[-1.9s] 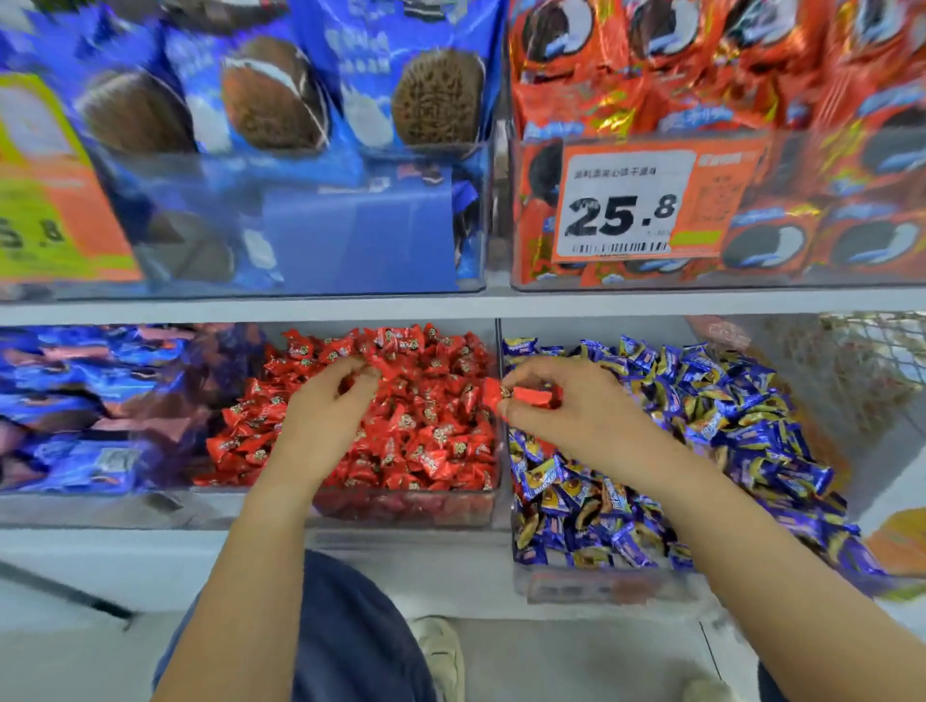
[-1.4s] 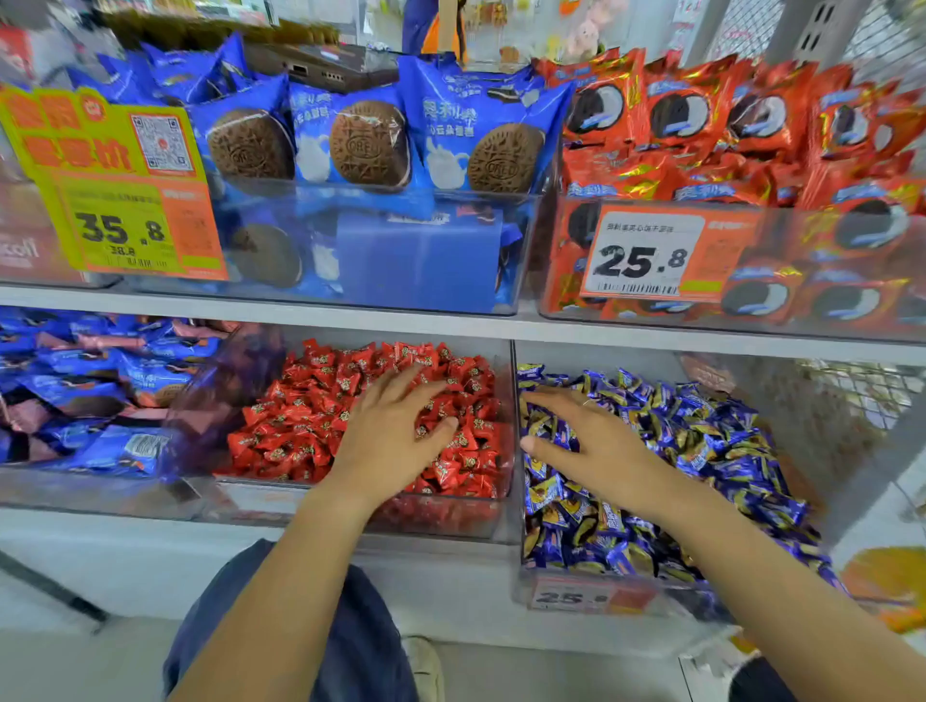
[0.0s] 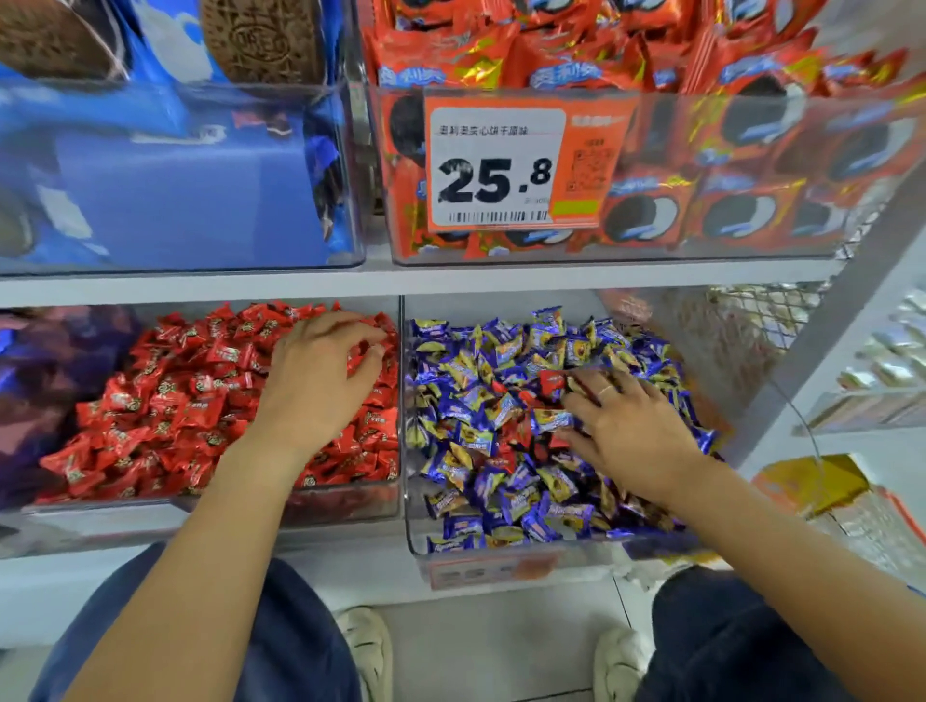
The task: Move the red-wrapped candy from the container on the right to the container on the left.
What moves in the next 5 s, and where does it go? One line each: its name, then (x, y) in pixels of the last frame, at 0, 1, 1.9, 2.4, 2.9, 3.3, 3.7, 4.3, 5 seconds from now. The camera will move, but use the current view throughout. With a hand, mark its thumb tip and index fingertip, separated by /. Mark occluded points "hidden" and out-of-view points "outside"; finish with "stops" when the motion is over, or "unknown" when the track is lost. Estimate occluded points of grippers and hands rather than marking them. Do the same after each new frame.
clear bin of blue-wrapped candies: (543, 427) (549, 424) (565, 429) stops
bunch of red-wrapped candies: hidden hidden hidden (597, 422) (540, 409) (593, 459) (558, 418) (616, 424) (569, 398)
bunch of red-wrapped candies: hidden hidden hidden hidden hidden hidden (708, 456) (686, 442) (663, 428)
left hand: (377, 345)/(385, 333) (411, 367)/(407, 297) (550, 370)/(568, 359) (601, 429)/(607, 406) (558, 414)/(560, 404) (621, 472)/(606, 441) (576, 416)/(540, 437) (634, 428)/(622, 402) (581, 400)/(575, 390)
right hand: (568, 445)/(585, 421) (547, 429)/(539, 385) (676, 376)/(673, 381) (659, 411)/(631, 378) (667, 394)/(641, 396) (688, 396)/(666, 394) (673, 481)/(666, 428) (674, 391)/(662, 400) (657, 427)/(627, 408)

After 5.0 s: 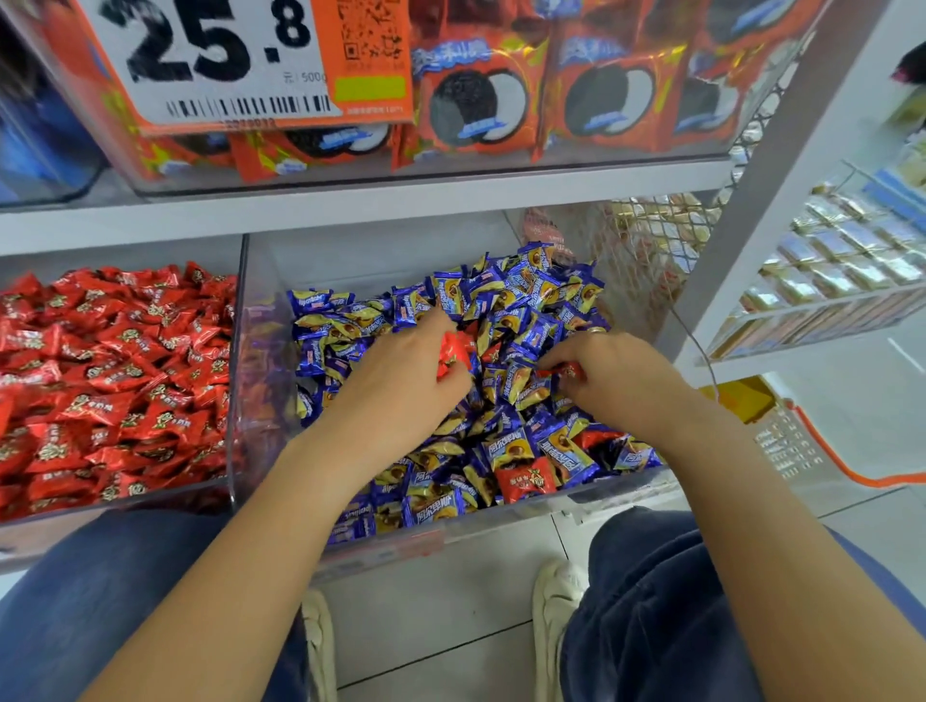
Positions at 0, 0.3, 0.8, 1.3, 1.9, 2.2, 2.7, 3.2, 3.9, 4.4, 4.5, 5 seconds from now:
bunch of red-wrapped candies: (454, 352) (504, 444) (472, 404) (394, 312) outside hidden hidden hidden hidden hidden hidden hidden
bunch of red-wrapped candies: (567, 372) (565, 376) (614, 420) (599, 361) (72, 319) hidden hidden hidden hidden hidden hidden hidden
bunch of red-wrapped candies: hidden hidden hidden (460, 344) (460, 344) (458, 347) (454, 351) (464, 347) (462, 360) (541, 316) (564, 306) (578, 289)
bunch of red-wrapped candies: hidden hidden hidden hidden hidden hidden (397, 360) (397, 360) (425, 365) (445, 368) (441, 370) hidden
left hand: (467, 353)/(462, 341) (542, 477)/(522, 459) (496, 415)/(470, 412) (430, 311)/(402, 331) (17, 336)/(9, 326) outside (289, 294)/(301, 275) (282, 293)/(299, 279) (411, 378)/(411, 338) (455, 378)/(449, 359) (457, 375)/(442, 367) (433, 302)/(414, 319)
right hand: (560, 372)/(531, 354) (560, 373)/(545, 360) (581, 438)/(574, 414) (568, 373)/(582, 368) (45, 339)/(53, 335) (233, 312)/(212, 316) (461, 349)/(424, 327) (458, 357)/(453, 343) (468, 347)/(451, 331) (540, 326)/(559, 325) (540, 321)/(564, 321) (561, 281)/(551, 285)

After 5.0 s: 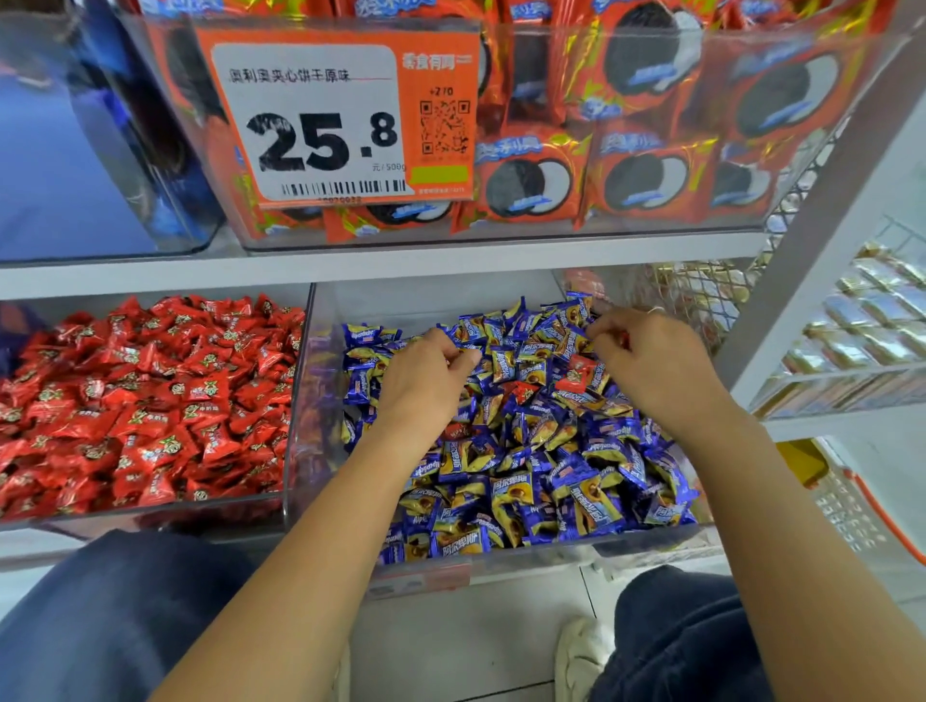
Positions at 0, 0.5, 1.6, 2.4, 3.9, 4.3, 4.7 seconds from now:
bunch of red-wrapped candies: (615, 340) (554, 365) (543, 364) (551, 355) hidden hidden hidden
left hand: (474, 344)/(456, 358) (417, 389)/(425, 391) (462, 400)/(453, 415) (473, 380)/(448, 403) (332, 371)/(321, 334) (321, 366)/(313, 317) (320, 370)/(314, 320)
right hand: (598, 332)/(588, 335) (545, 363)/(565, 374) (528, 374)/(537, 377) (501, 358)/(541, 381) (458, 417)/(446, 408) (439, 436)/(452, 374) (422, 518)/(355, 502)

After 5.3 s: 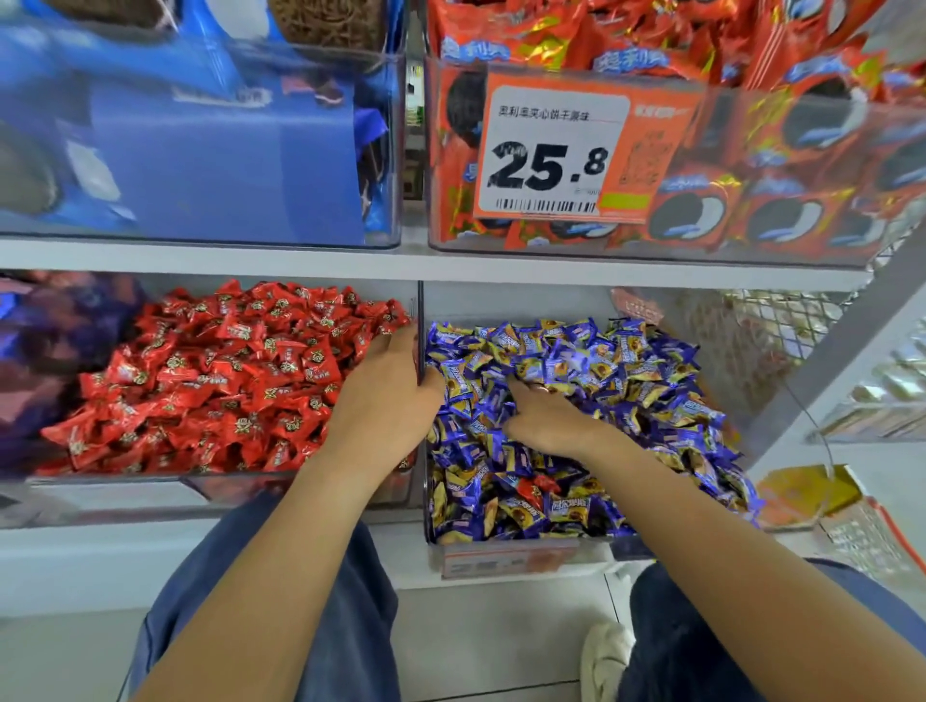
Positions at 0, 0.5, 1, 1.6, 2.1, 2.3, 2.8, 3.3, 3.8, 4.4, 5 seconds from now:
bunch of red-wrapped candies: hidden hidden hidden hidden (587, 423) (590, 423) (589, 424) (591, 445) (582, 436) (666, 405) (685, 422)
bunch of red-wrapped candies: hidden hidden hidden hidden hidden hidden hidden (496, 434) (500, 417) (513, 419) (527, 421)
left hand: (435, 359)/(421, 310) (435, 360)/(421, 311) (434, 360)/(418, 314) (431, 366)/(420, 318) (430, 361)/(423, 304) (496, 396)/(534, 376) (479, 465)/(483, 449) (514, 442)/(508, 403) (513, 418)/(514, 412) (545, 504)/(521, 487) (532, 428)/(532, 404)
right hand: (502, 422)/(506, 373) (571, 478)/(518, 487) (544, 519)/(487, 426) (489, 469)/(458, 448) (607, 416)/(599, 389) (598, 414)/(581, 392) (574, 427)/(579, 428) (563, 453)/(551, 424) (565, 448)/(576, 433) (643, 418)/(637, 410) (656, 422)/(642, 424)

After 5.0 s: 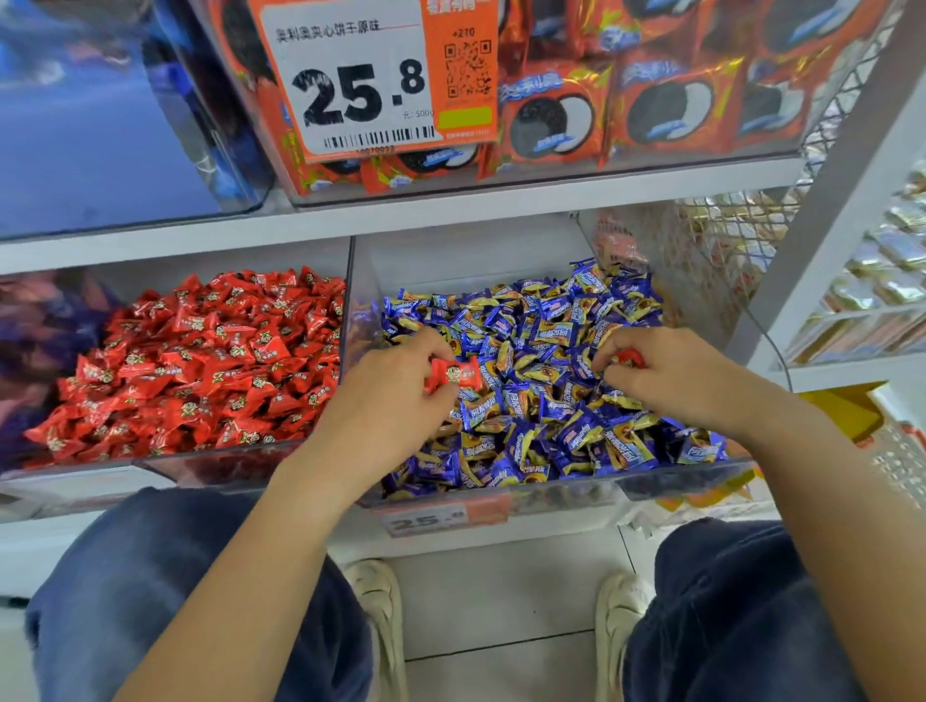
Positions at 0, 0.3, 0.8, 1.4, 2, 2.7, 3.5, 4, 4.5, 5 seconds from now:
bunch of red-wrapped candies: (627, 358) (607, 353) hidden hidden hidden hidden hidden hidden hidden hidden
bunch of red-wrapped candies: (454, 375) (359, 318) (194, 347) hidden hidden hidden hidden hidden hidden hidden
red-wrapped candy: hidden hidden hidden hidden hidden hidden (586, 382) (359, 306) hidden hidden
left hand: (459, 381)/(459, 357) (363, 329)/(382, 310) (204, 350)/(210, 332) (403, 326)/(432, 322) (575, 435)/(607, 403) (679, 436)/(702, 412) (602, 404)/(599, 380) (383, 305)/(372, 280) (298, 337)/(275, 311) (634, 328)/(622, 277)
right hand: (600, 362)/(588, 366) (570, 356)/(585, 382) (195, 341)/(177, 301) (735, 329)/(715, 326) (708, 373)/(702, 350) (768, 339)/(756, 307) (764, 334)/(749, 308) (649, 369)/(625, 362) (617, 378)/(594, 376) (714, 340)/(724, 310)

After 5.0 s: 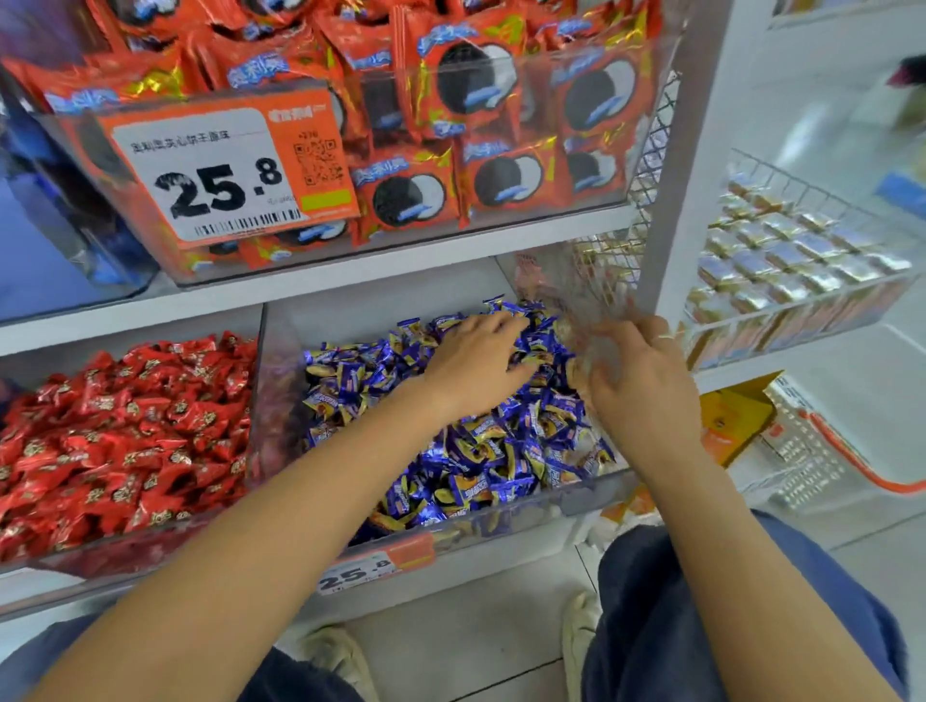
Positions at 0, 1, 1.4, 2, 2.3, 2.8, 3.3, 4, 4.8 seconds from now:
clear bin of blue-wrapped candies: (449, 412) (442, 427) stops
left hand: (537, 357)/(524, 311) (496, 336)/(494, 324) (533, 425)/(558, 409) (481, 383)/(507, 384) (487, 427)/(519, 426) (375, 428)/(410, 437) (362, 442)/(404, 435) (365, 411)/(416, 406) (371, 427)/(419, 380)
right hand: (602, 361)/(607, 333) (608, 370)/(594, 319) (613, 367)/(594, 316) (589, 349)/(568, 344) (563, 360)/(545, 352) (530, 422)/(515, 422) (461, 437)/(468, 408) (523, 412)/(528, 421) (474, 425)/(401, 367)

